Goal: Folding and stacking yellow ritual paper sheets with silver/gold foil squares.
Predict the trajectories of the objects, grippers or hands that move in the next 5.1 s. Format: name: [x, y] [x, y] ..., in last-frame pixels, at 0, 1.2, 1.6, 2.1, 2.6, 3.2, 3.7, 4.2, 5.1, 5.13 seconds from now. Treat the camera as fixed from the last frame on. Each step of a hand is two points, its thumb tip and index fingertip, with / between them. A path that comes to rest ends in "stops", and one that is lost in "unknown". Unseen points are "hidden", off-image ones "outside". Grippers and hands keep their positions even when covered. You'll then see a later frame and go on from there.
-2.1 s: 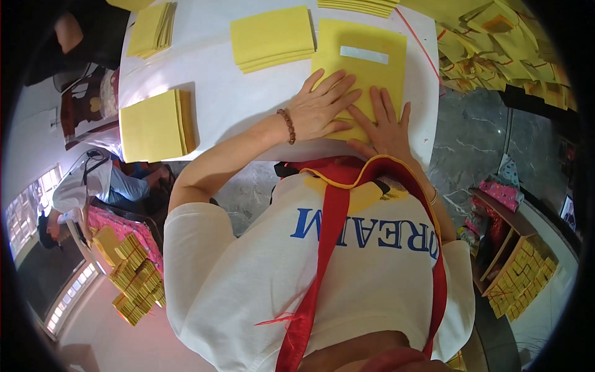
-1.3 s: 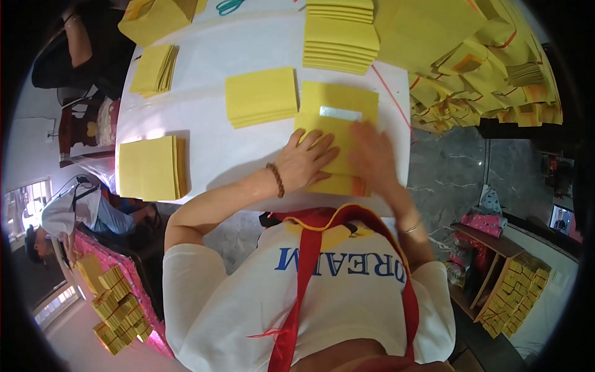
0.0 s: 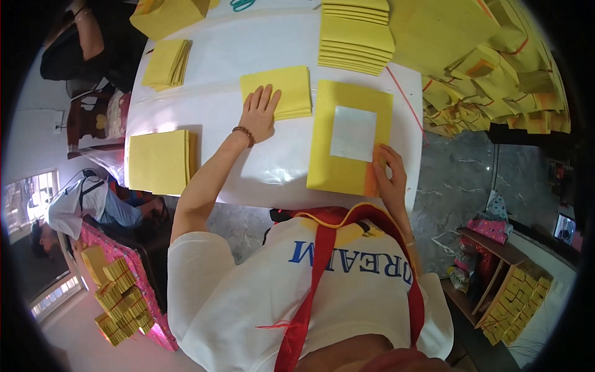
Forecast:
yellow foil paper sheet: [351, 136] [354, 137] [352, 135] [352, 135] [351, 134] [352, 136] [353, 134] [354, 135] [347, 155] [348, 154]
left hand: [269, 116]/[278, 91] [339, 183]/[342, 174] [337, 165]/[334, 165] [336, 163]/[334, 165] [336, 160]/[336, 161] [340, 174]/[344, 169] [337, 194]/[355, 175] [333, 174]/[346, 156] [311, 175]/[321, 166] [313, 173]/[319, 164]
right hand: [377, 163]/[380, 151] [391, 159]/[376, 159] [391, 157]/[379, 150] [392, 157]/[379, 149] [387, 165]/[380, 151] [376, 172]/[376, 155] [382, 164]/[379, 150] [380, 169]/[379, 156] [380, 184]/[380, 178] [380, 182]/[380, 175]

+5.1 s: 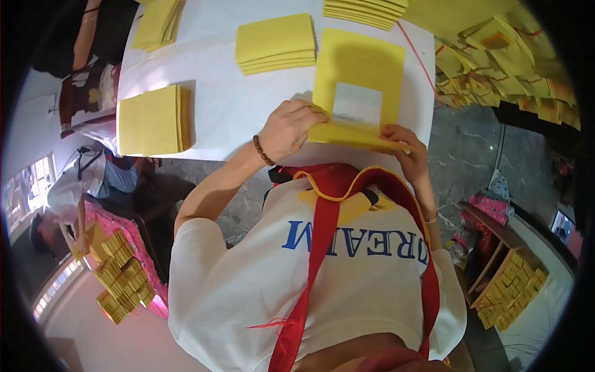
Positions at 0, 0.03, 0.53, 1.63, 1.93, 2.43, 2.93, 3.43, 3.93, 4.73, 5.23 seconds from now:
yellow foil paper sheet: [356, 108] [358, 107] [359, 89] [361, 86] [362, 87] [362, 89] [363, 93] [354, 81] [363, 74] [281, 36] [279, 32]
left hand: [317, 127]/[327, 117] [318, 125]/[325, 116] [328, 88]/[321, 92] [329, 81]/[320, 92] [337, 72]/[334, 59] [374, 110]/[382, 83] [356, 88]/[364, 59] [354, 116]/[357, 105] [359, 99]/[365, 88] [290, 68]/[283, 41] [286, 50]/[280, 34]
right hand: [392, 143]/[391, 136] [391, 141]/[391, 133] [391, 107]/[399, 95] [394, 100]/[394, 99] [393, 100]/[393, 99] [389, 99]/[398, 89] [355, 108]/[371, 75] [371, 107]/[371, 78] [426, 80]/[420, 64] [414, 108]/[411, 98] [410, 113]/[408, 101]

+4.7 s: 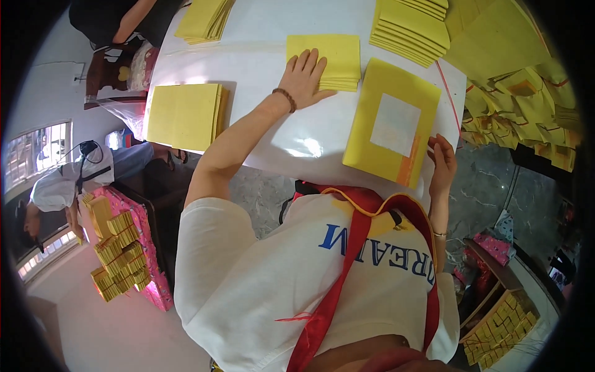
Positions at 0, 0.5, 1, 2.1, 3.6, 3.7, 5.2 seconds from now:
left hand: [328, 88]/[325, 61] [327, 71]/[323, 53] [370, 170]/[383, 152] [373, 147]/[372, 148] [361, 129]/[359, 124] [361, 127]/[359, 123] [389, 170]/[403, 140]
right hand: [438, 146]/[436, 135] [434, 150]/[434, 138] [422, 149]/[421, 142] [423, 146]/[418, 141] [413, 160]/[415, 152] [414, 157]/[417, 149] [412, 144]/[417, 134]

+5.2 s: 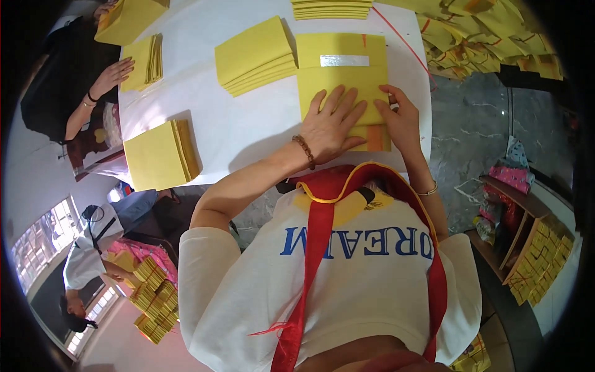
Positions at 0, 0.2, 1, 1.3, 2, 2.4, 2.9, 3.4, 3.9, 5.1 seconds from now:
yellow foil paper sheet: [344, 96] [345, 95] [347, 91] [351, 91] [257, 47] [264, 40] [248, 55] [238, 52] [250, 24] [259, 19]
stack of folded yellow papers: [256, 57] [256, 57] [256, 57] [256, 57] [257, 57] [263, 50] [244, 60] [236, 54] [248, 27] [259, 25]
left hand: [361, 140]/[363, 103] [362, 138]/[362, 101] [336, 127]/[346, 103] [346, 113]/[350, 97] [260, 74]/[256, 52] [241, 57]/[227, 63] [224, 81]/[213, 55] [207, 62]/[210, 56] [229, 38]/[212, 36] [232, 30]/[220, 23]
right hand: [377, 103]/[380, 90] [376, 103]/[383, 86] [357, 134]/[362, 90] [413, 91]/[405, 70] [259, 36]/[276, 21] [273, 44]/[286, 21] [266, 50]/[271, 24] [242, 47]/[256, 34] [253, 13]/[266, 8] [269, 26]/[287, 6]

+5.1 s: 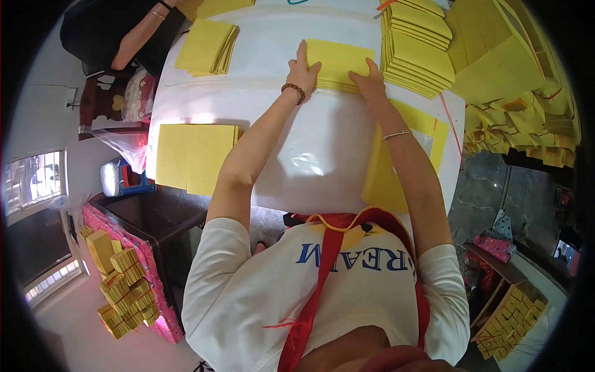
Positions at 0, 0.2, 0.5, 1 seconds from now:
left hand: [317, 63]/[304, 49] [312, 64]/[305, 47] [314, 64]/[309, 50] [302, 47]/[284, 42]
right hand: [349, 73]/[366, 60] [339, 81]/[352, 57] [333, 96]/[338, 72] [441, 138]/[442, 124]

